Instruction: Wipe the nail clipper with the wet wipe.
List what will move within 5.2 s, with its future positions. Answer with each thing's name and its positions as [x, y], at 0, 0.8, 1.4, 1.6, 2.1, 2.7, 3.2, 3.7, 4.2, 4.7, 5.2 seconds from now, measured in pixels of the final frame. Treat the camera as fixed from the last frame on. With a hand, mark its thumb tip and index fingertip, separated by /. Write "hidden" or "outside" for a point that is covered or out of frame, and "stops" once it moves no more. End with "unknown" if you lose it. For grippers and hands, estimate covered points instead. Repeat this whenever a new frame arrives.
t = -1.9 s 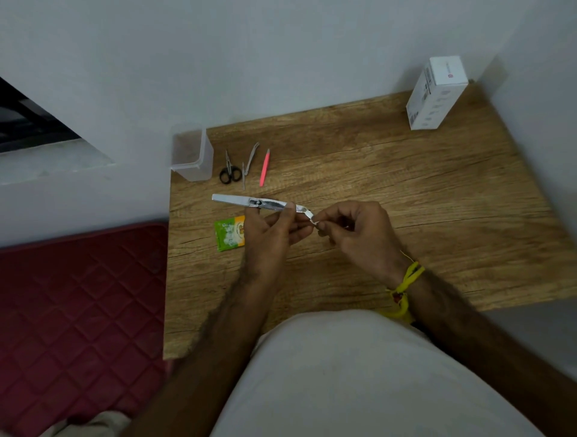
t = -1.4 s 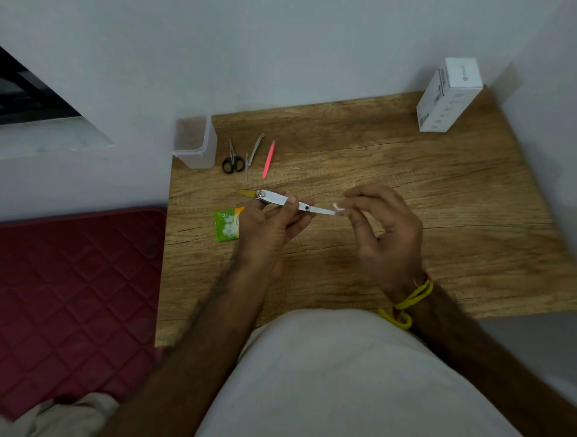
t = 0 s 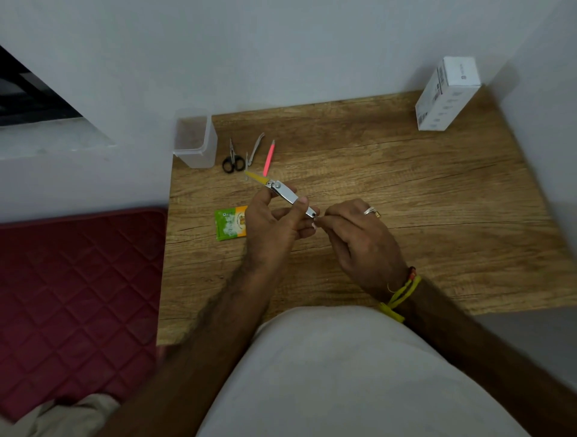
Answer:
metal nail clipper with yellow lever: [282, 190] [281, 193] [276, 190] [276, 190] [271, 189] [277, 190] [283, 195] [305, 198] [310, 196] [314, 199] [319, 200]
small white wet wipe: [315, 224] [319, 231] [318, 235] [316, 236] [319, 239] [316, 235] [322, 218] [311, 198] [310, 203] [315, 209] [319, 202]
left hand: [307, 198]/[296, 191] [300, 199]/[291, 194] [297, 197]/[285, 193] [296, 196]/[284, 192] [291, 195]/[278, 190] [296, 196]/[284, 192] [290, 196]/[294, 201] [317, 209]/[309, 191] [320, 216]/[318, 193] [323, 219]/[320, 197] [323, 223]/[321, 199]
right hand: [329, 221]/[321, 214] [329, 226]/[322, 224] [333, 230]/[322, 229] [334, 230]/[321, 229] [337, 236]/[321, 235] [334, 232]/[320, 232] [339, 215]/[329, 211] [323, 196]/[316, 191] [325, 200]/[319, 194] [331, 203]/[324, 196] [333, 203]/[325, 198]

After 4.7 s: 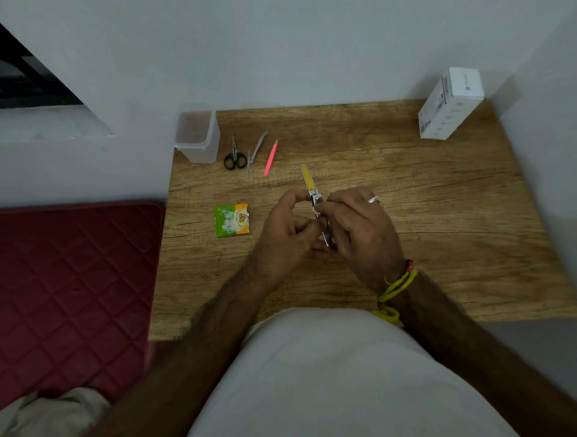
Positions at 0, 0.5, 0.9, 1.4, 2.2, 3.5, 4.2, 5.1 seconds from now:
metal nail clipper with yellow lever: [316, 200] [321, 202] [322, 202] [317, 207] [316, 205] [306, 198] [307, 193] [320, 206]
small white wet wipe: [316, 210] [321, 204] [322, 209] [323, 213] [318, 220] [318, 233] [331, 189] [325, 195]
left hand: [325, 220]/[322, 199] [324, 225]/[323, 201] [316, 212]/[324, 201] [313, 199]/[315, 205] [311, 197]/[313, 203] [300, 191]/[302, 192] [301, 192]/[310, 191] [315, 217]/[319, 204]
right hand: [334, 205]/[326, 198] [335, 206]/[327, 199] [338, 209]/[327, 203] [338, 216]/[327, 206] [336, 223]/[326, 214] [336, 230]/[324, 226] [347, 190]/[339, 184] [340, 198]/[330, 191]

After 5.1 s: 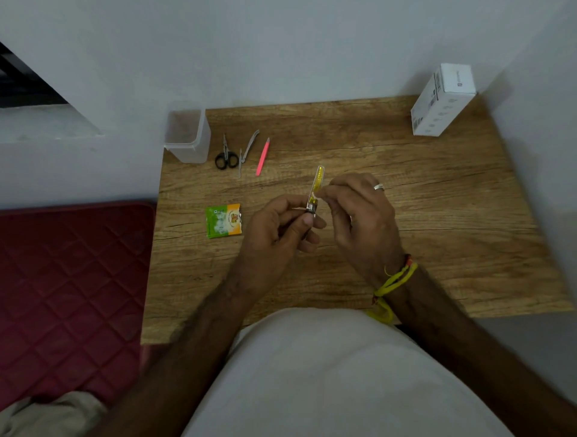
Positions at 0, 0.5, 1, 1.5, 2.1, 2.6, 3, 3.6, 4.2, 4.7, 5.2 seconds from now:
small white wet wipe: [316, 195] [314, 192] [310, 204] [316, 210] [314, 199] [316, 193] [313, 191] [311, 186] [317, 177] [330, 170] [332, 169]
left hand: [307, 217]/[311, 204] [310, 215]/[313, 201] [313, 215]/[317, 200] [313, 215]/[316, 199] [313, 221]/[317, 202] [314, 222]/[315, 203] [314, 220]/[315, 202] [316, 222]/[316, 204] [319, 223]/[317, 206] [317, 219]/[320, 203] [317, 212]/[316, 181]
right hand: [332, 198]/[322, 190] [324, 195]/[319, 190] [327, 201]/[318, 197] [331, 206]/[320, 204] [329, 199]/[320, 193] [336, 196]/[322, 189] [331, 193]/[319, 186] [333, 188]/[322, 182] [334, 178]/[323, 173] [332, 175]/[329, 167] [332, 174]/[330, 167]

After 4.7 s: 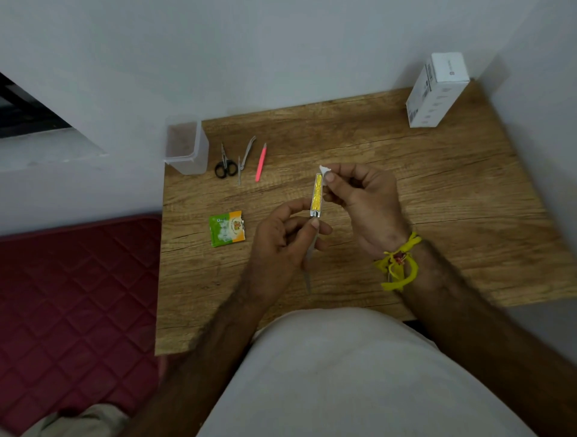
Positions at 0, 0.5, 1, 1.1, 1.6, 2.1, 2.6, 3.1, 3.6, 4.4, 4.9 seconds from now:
metal nail clipper with yellow lever: [315, 214] [306, 212] [313, 214] [310, 215] [312, 220] [308, 216] [308, 215] [303, 214] [286, 200] [271, 187] [268, 186]
small white wet wipe: [325, 171] [326, 170] [310, 167] [310, 169] [311, 178] [304, 187] [305, 198] [302, 200] [327, 177] [321, 196] [306, 203]
left hand: [315, 222]/[317, 205] [315, 214]/[312, 184] [308, 209]/[326, 207] [305, 211]/[324, 208] [304, 213]/[319, 210] [304, 213]/[317, 206] [305, 217]/[314, 199] [299, 209]/[310, 197] [280, 200]/[290, 187] [269, 188]/[269, 173] [274, 192]/[271, 180]
right hand: [327, 176]/[323, 169] [327, 175]/[324, 168] [326, 169]/[316, 165] [325, 171]/[315, 167] [327, 180]/[317, 174] [322, 185]/[314, 180] [326, 196]/[314, 191] [318, 198]/[307, 195] [334, 181]/[329, 176] [323, 196]/[317, 193] [310, 202]/[305, 199]

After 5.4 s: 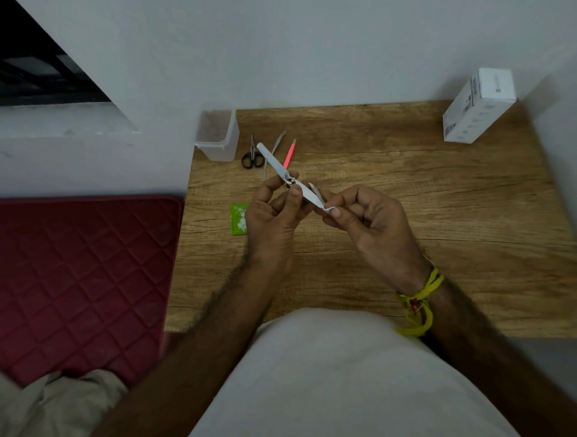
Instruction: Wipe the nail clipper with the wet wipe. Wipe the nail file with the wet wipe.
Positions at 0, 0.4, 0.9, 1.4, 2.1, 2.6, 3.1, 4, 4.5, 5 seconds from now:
metal nail clipper with yellow lever: [297, 184] [299, 185] [324, 204] [326, 213] [326, 221] [311, 196] [307, 193] [300, 230] [228, 139] [223, 123]
small white wet wipe: [329, 210] [331, 207] [343, 165] [340, 171] [346, 186] [328, 208] [330, 202] [318, 201] [305, 181] [294, 165]
left hand: [301, 189]/[297, 177] [303, 189]/[302, 176] [326, 210]/[332, 199] [337, 225]/[332, 204] [326, 221]/[331, 206] [306, 194]/[310, 183] [302, 189]/[305, 176] [303, 232]/[298, 218] [234, 138]/[227, 134] [216, 127]/[205, 114]
right hand: [332, 211]/[326, 208] [336, 207]/[330, 204] [346, 168]/[342, 163] [342, 173]/[336, 169] [351, 186]/[344, 181] [334, 207]/[327, 202] [335, 202]/[329, 198] [319, 197]/[317, 196] unknown

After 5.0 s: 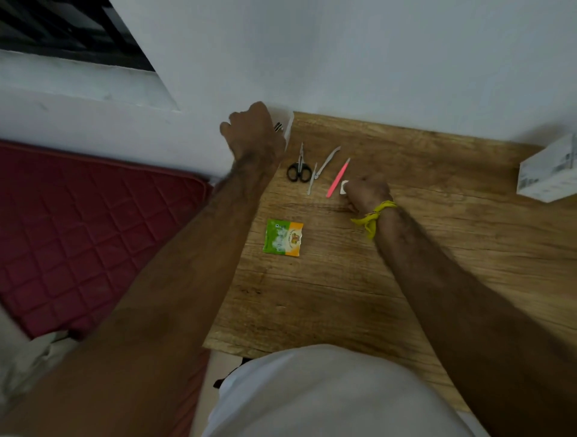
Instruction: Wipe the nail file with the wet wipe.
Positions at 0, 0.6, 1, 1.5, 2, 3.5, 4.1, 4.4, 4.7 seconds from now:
metal nail clipper with yellow lever: [278, 128] [274, 149] stops
small white wet wipe: [343, 187] [369, 201] [373, 200] [409, 218] [409, 235] [396, 242] [390, 242] stops
pink tweezers: [338, 178] [338, 178] [347, 177] [384, 231] [393, 257] [388, 258] [385, 262] stops
left hand: [270, 132]/[260, 115] [345, 182]/[333, 177] [344, 188]/[338, 187] [390, 245]/[383, 236] [392, 265]/[389, 255] [386, 275]/[389, 262] [381, 266]/[388, 262] [381, 265]/[391, 264] [385, 269]/[388, 263]
right hand: [342, 183]/[348, 186] [368, 200]/[366, 203] [373, 200]/[372, 202] [417, 219]/[415, 216] [417, 241]/[415, 236] [408, 250]/[402, 242] [404, 253]/[399, 244] stops

